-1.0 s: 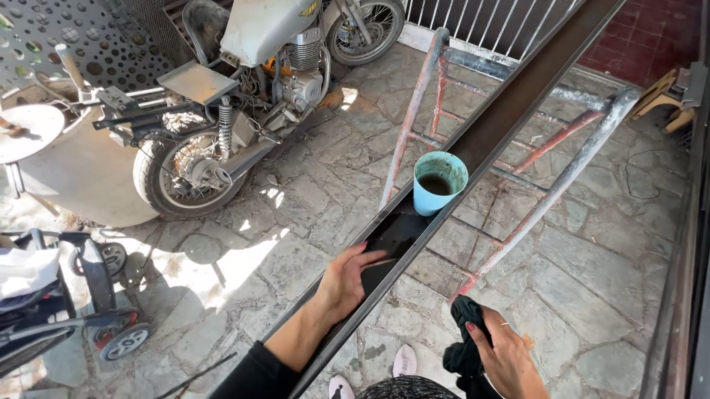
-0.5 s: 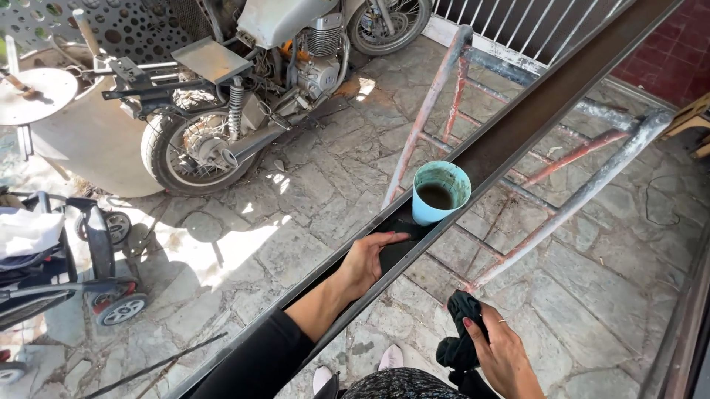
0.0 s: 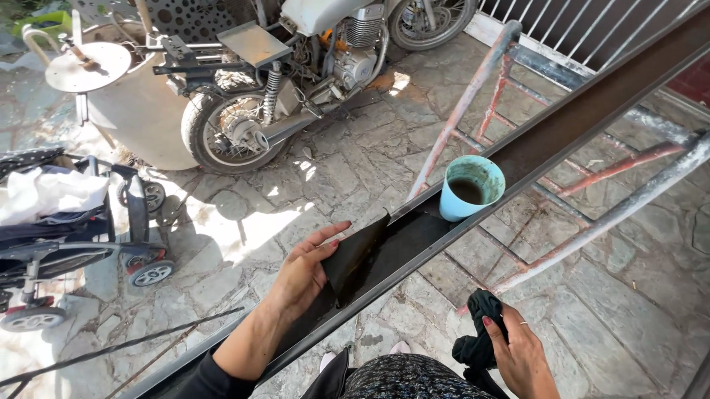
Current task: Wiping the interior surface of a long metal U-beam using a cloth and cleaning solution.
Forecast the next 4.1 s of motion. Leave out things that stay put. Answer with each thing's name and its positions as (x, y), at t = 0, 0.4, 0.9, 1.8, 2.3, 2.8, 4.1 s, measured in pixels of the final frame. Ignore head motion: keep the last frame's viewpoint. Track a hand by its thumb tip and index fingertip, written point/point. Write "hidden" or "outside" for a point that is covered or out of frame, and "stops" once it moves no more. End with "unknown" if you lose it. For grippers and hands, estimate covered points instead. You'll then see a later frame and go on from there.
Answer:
dark sandpaper sheet: (355, 257) (322, 259) (314, 251) (449, 159) (456, 172) (495, 181) (495, 181)
dark green cloth: (479, 330) (455, 343) (441, 366) (460, 366) (496, 338) (508, 319) (530, 293)
left hand: (336, 245)/(349, 224) (293, 252)/(303, 222) (285, 236)/(299, 206) (429, 133)/(461, 119) (432, 137)/(447, 138) (550, 174)/(511, 148) (520, 323)/(489, 267)
right hand: (488, 317)/(491, 304) (461, 330)/(466, 311) (450, 352)/(458, 337) (472, 353)/(478, 337) (509, 326)/(512, 314) (517, 301)/(516, 291) (540, 291)/(537, 264)

